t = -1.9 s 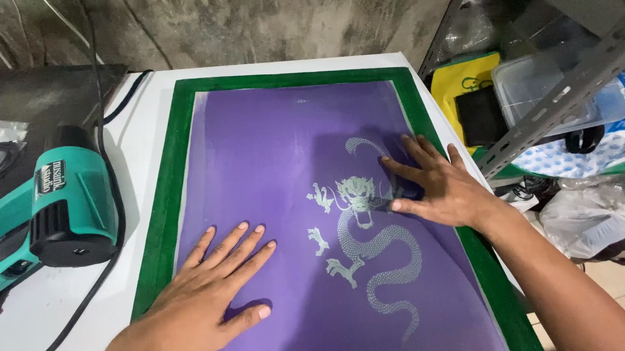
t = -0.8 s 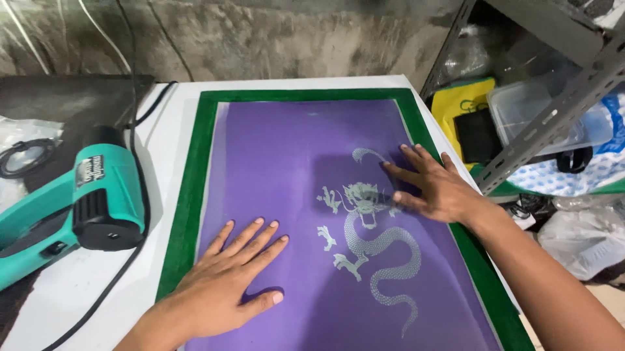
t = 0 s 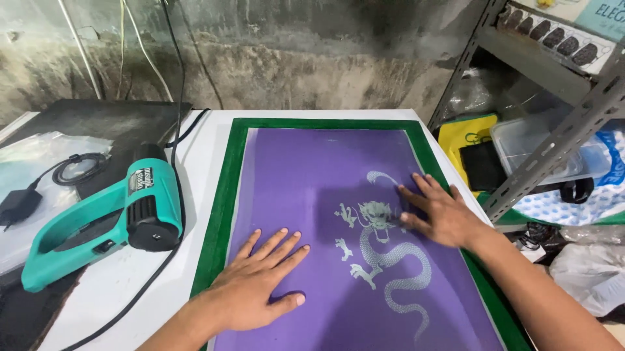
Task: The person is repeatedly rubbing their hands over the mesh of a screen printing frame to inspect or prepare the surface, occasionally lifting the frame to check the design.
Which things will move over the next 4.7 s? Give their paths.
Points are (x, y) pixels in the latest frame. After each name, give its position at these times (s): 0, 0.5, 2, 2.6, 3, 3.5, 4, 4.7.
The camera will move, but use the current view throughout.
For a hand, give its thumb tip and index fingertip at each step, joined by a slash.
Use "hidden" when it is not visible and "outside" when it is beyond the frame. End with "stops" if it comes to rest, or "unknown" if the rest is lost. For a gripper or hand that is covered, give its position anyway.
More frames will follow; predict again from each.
left hand: (302, 297)/(308, 247) (302, 298)/(305, 250) (282, 167)/(257, 133) (352, 282)/(361, 245) (285, 224)/(287, 192) (284, 225)/(284, 192) (284, 226)/(283, 192) (283, 227)/(280, 196)
right hand: (401, 218)/(399, 187) (352, 343)/(338, 283) (518, 209)/(418, 221) (553, 233)/(439, 241) (539, 230)/(435, 248) (437, 236)/(439, 265) (403, 235)/(388, 210) (384, 197)/(370, 181)

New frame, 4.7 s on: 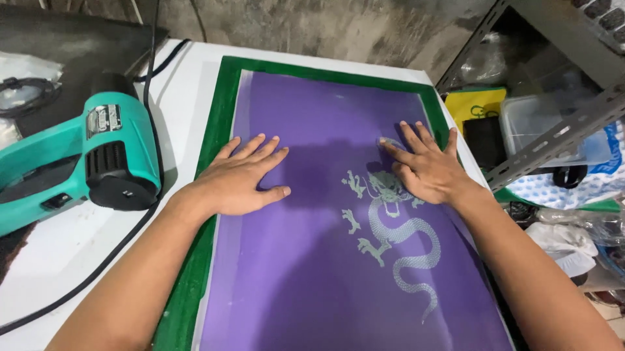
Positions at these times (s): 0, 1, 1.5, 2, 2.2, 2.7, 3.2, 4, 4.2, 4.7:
right hand: (398, 165)/(382, 145) (424, 266)/(392, 243) (398, 201)/(376, 182) (407, 192)/(389, 178) (405, 185)/(393, 162) (395, 166)/(382, 143) (398, 164)/(382, 145) (407, 156)/(392, 144) (422, 161)/(404, 148) (438, 196)/(415, 176)

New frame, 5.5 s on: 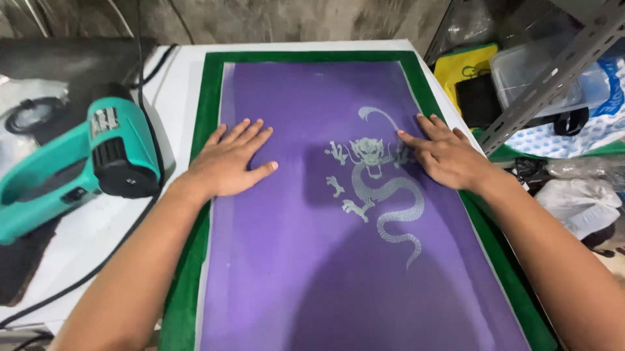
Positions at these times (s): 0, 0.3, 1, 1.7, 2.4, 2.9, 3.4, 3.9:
left hand: (276, 164)/(270, 132) (276, 165)/(270, 134) (274, 171)/(270, 135) (303, 177)/(293, 145) (378, 275)/(386, 229) (332, 192)/(332, 157) (314, 191)/(316, 154) (315, 194)/(316, 155)
right hand: (418, 151)/(398, 135) (424, 189)/(396, 178) (428, 182)/(399, 174) (417, 231)/(398, 194) (397, 282)/(385, 213) (408, 246)/(386, 195) (376, 231)/(360, 175) (404, 309)/(367, 233)

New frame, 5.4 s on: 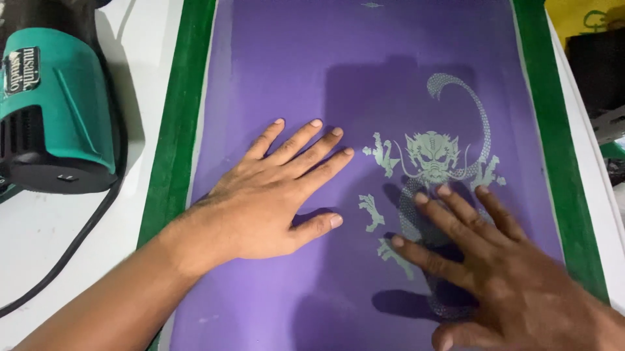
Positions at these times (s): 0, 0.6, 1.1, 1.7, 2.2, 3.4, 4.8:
right hand: (430, 338)/(388, 241) (437, 327)/(398, 235) (442, 326)/(408, 231) (446, 315)/(417, 252) (440, 319)/(407, 246) (446, 325)/(411, 238) outside/(485, 243)

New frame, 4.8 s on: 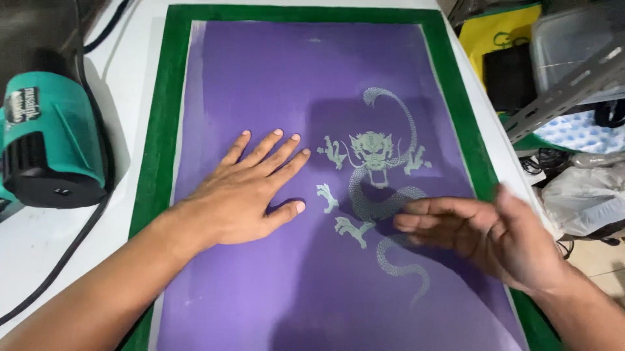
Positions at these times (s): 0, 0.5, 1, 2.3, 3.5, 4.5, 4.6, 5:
green screen printing frame with purple dragon mesh: (327, 205) (327, 205) (327, 205) (335, 210) (334, 225) (335, 200) (334, 193) (334, 189)
left hand: (303, 205)/(307, 152) (403, 336)/(408, 244) outside outside outside outside/(422, 307) (409, 332)/(418, 269) (366, 180)/(337, 131)
right hand: (500, 182)/(410, 207) (441, 316)/(412, 255) outside/(387, 324) outside/(442, 329) outside outside outside outside

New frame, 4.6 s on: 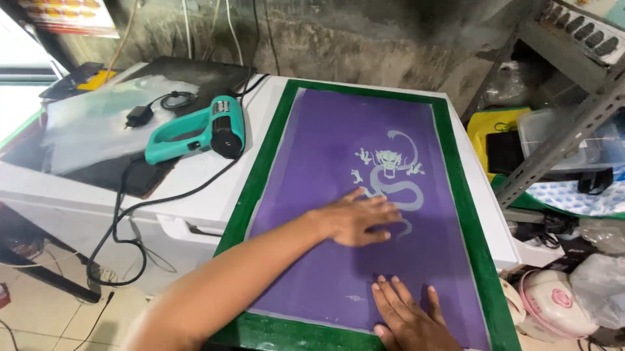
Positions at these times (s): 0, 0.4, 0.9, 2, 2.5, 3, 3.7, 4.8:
left hand: (389, 238)/(402, 217) (378, 163)/(366, 144) (359, 225)/(362, 189) (318, 317)/(323, 266) (314, 307)/(319, 255) (313, 307)/(318, 256) (321, 313)/(321, 259) (343, 237)/(357, 209)
right hand: (377, 325)/(374, 288) (384, 324)/(380, 286) (393, 325)/(379, 293) (381, 323)/(386, 267) (365, 335)/(386, 273) (398, 318)/(416, 264) outside/(335, 297) (366, 283)/(359, 238)

